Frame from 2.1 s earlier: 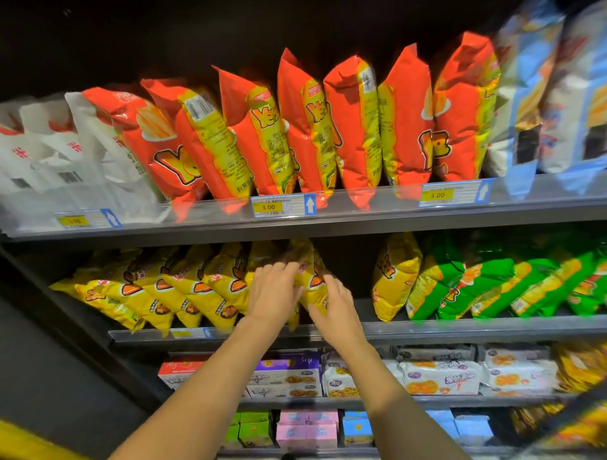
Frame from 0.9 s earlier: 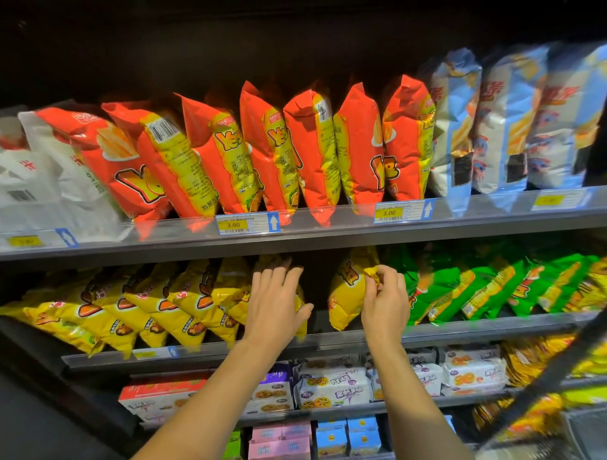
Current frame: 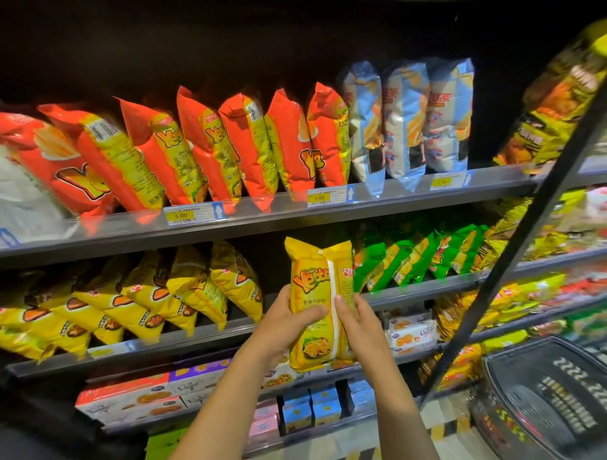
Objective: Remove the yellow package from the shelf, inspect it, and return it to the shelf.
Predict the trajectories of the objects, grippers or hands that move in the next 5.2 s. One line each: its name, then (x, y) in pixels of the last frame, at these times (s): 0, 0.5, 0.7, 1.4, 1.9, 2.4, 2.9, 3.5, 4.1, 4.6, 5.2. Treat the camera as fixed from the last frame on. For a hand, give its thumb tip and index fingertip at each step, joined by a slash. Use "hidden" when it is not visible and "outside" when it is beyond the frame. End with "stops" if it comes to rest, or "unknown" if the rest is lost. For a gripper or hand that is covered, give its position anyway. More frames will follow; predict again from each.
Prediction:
yellow snack bag: (321, 304) (351, 302) (342, 304) (322, 300) (344, 307) (337, 312) (332, 314) (356, 299) (321, 289) (334, 297) (301, 286)
left hand: (330, 309)/(314, 289) (313, 273)/(325, 280) (335, 277)/(337, 283) (303, 278)/(329, 293) (330, 337)/(322, 291) (322, 303)/(316, 285) (319, 284)/(311, 289) (303, 263)/(316, 266) (336, 289)/(313, 274) (324, 301)/(323, 288) (306, 294)/(281, 276)
right hand: (335, 296)/(332, 290) (376, 296)/(353, 297) (361, 289)/(351, 293) (398, 282)/(354, 285) (350, 343)/(360, 302) (358, 317)/(349, 308) (361, 295)/(338, 303) (375, 280)/(370, 278) (402, 275)/(371, 275) (363, 299)/(354, 291) (326, 303)/(343, 281)

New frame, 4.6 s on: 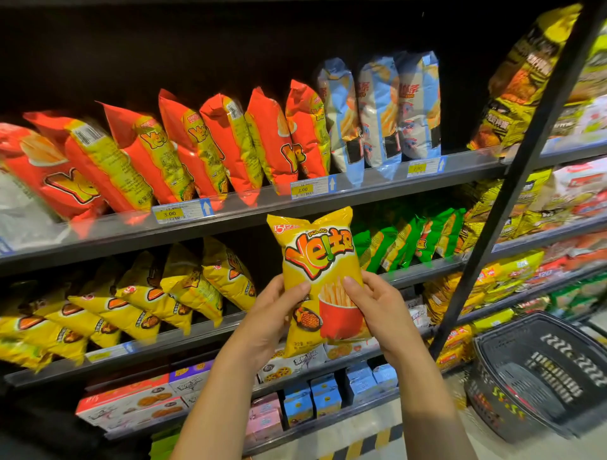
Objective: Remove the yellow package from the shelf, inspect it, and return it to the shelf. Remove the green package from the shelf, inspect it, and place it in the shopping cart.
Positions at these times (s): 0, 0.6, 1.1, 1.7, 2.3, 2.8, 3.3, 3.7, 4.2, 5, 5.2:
yellow snack bag: (321, 280) (291, 275) (272, 259) (262, 260) (258, 262) stops
green potato-stick bag: (321, 242) (321, 242) (321, 242) (304, 238) (311, 234) (347, 264) (406, 318) (350, 312) (499, 316) outside outside
left hand: (311, 283)/(311, 273) (296, 281)/(271, 266) (283, 259)/(263, 256) (274, 262)/(253, 270) (276, 271)/(246, 277) (345, 293)/(305, 262) (358, 321)/(330, 292) (346, 307)/(330, 288) (335, 260)/(358, 277) (436, 250)/(425, 269) (405, 255)/(420, 268)
right hand: (347, 279)/(339, 274) (315, 288)/(330, 267) (313, 243)/(344, 223) (318, 246)/(333, 242) (321, 240)/(337, 231) (344, 246)/(358, 239) (400, 268)/(391, 272) (363, 281)/(344, 287) (430, 286)/(393, 296) (486, 264)/(450, 279) (499, 260)/(455, 269)

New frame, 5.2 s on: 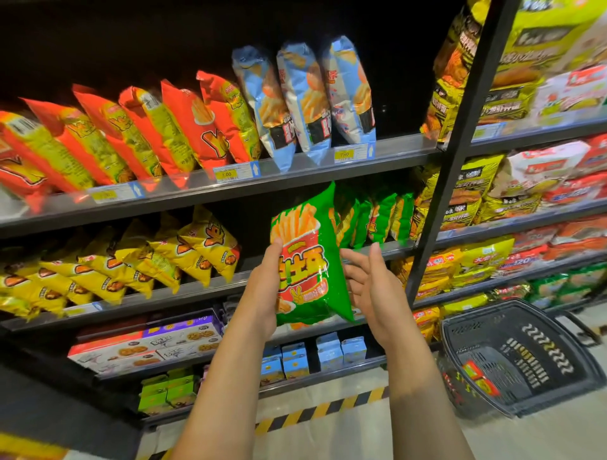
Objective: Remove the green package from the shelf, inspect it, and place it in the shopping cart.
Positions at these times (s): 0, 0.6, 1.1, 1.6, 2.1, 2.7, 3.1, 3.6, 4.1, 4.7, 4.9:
green potato-stick bag: (308, 258) (318, 257) (329, 267) (313, 298) (319, 287) (307, 275) (315, 275) (318, 273) (245, 256) (246, 226) (246, 227)
left hand: (282, 239)/(304, 252) (299, 251)/(294, 241) (307, 286)/(300, 255) (295, 257)/(314, 267) (300, 255)/(290, 257) (331, 264)/(307, 253) (313, 274)/(319, 262) (309, 280)/(305, 264) (253, 264)/(234, 259) (256, 230)/(235, 233) (255, 233)/(236, 238)
right hand: (371, 247)/(340, 254) (322, 272)/(323, 256) (333, 294)/(337, 272) (340, 259)/(317, 273) (343, 257)/(325, 265) (369, 249)/(337, 251) (350, 260)/(339, 257) (334, 273)/(334, 261) (301, 248)/(317, 237) (282, 222)/(316, 210) (287, 220)/(313, 215)

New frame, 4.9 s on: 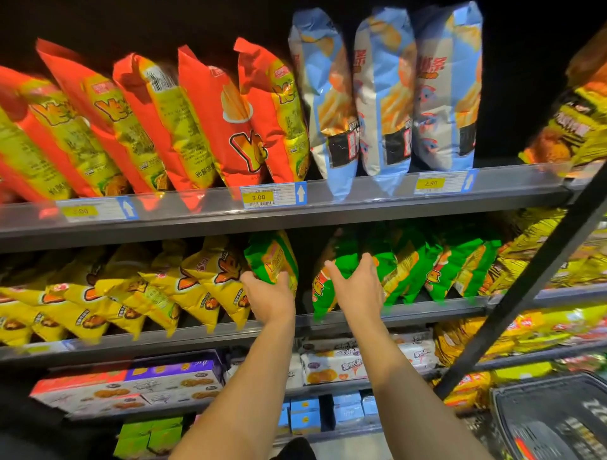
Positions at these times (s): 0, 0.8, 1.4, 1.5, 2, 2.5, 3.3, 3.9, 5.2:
green potato-stick bag: (272, 263) (264, 270) (265, 278) stops
green potato-stick bag: (334, 270) (338, 269) (434, 361) (458, 403) outside outside outside outside outside
left hand: (283, 271)/(257, 274) (281, 280)/(248, 288) (394, 365)/(359, 300) (398, 381)/(368, 316) (459, 459)/(425, 402) (441, 408)/(460, 403) (412, 389)/(417, 375) outside/(426, 401) (495, 434)/(447, 367)
right hand: (329, 261)/(362, 256) (350, 249)/(371, 245) (406, 313)/(415, 310) (418, 332)/(431, 320) outside/(449, 421) outside/(482, 428) outside/(483, 409) outside/(492, 411) (495, 425)/(472, 389)

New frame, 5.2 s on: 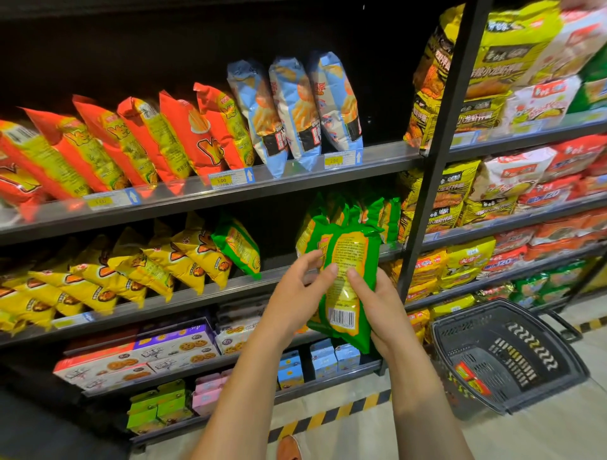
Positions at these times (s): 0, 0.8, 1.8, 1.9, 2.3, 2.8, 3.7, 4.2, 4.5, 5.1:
green potato-stick bag: (345, 285) (317, 273) (270, 239) (270, 234) (272, 231) (267, 235) (263, 240) stops
green potato-stick bag: (312, 226) (312, 226) (312, 226) (312, 226) (312, 226) (310, 219) (331, 222) (366, 238) (387, 252) (412, 245)
left hand: (336, 263)/(327, 249) (314, 273)/(310, 262) (279, 242)/(255, 233) (281, 235)/(254, 229) (283, 228)/(261, 233) (279, 231)/(257, 237) (308, 226)/(283, 230) (373, 259)/(354, 235) (389, 258)/(370, 250) (343, 221)/(356, 234)
right hand: (347, 269)/(345, 262) (338, 270)/(334, 259) (301, 227)/(332, 214) (301, 219)/(332, 209) (305, 222)/(322, 223) (313, 213)/(333, 210) (332, 214)/(345, 211) (377, 219)/(379, 221) (410, 236)/(396, 239) (424, 238)/(400, 247)

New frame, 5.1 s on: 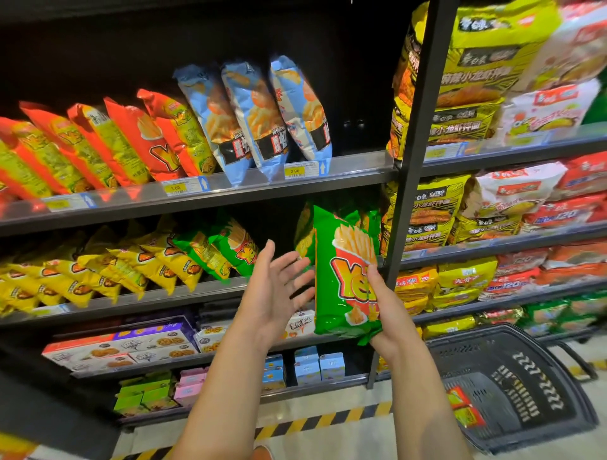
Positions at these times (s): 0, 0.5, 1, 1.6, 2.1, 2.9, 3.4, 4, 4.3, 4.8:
green potato-stick bag: (345, 275) (310, 278) (312, 272) (330, 276) (319, 307) (323, 278) (309, 279) (290, 270) (265, 259) (261, 236)
left hand: (272, 243)/(297, 255) (300, 244)/(307, 259) (308, 255)/(296, 252) (325, 303)/(312, 266) (304, 270)/(317, 291) (334, 265)/(319, 256) (314, 284)/(312, 273) (288, 281)/(284, 272) (268, 272)/(255, 264) (269, 237)/(244, 241)
right hand: (363, 268)/(344, 272) (362, 250)/(330, 260) (329, 279)/(324, 267) (337, 303)/(345, 274) (344, 271)/(327, 292) (344, 265)/(332, 256) (346, 267)/(346, 256) (307, 268)/(306, 267) (290, 250)/(308, 243) (304, 232)/(326, 233)

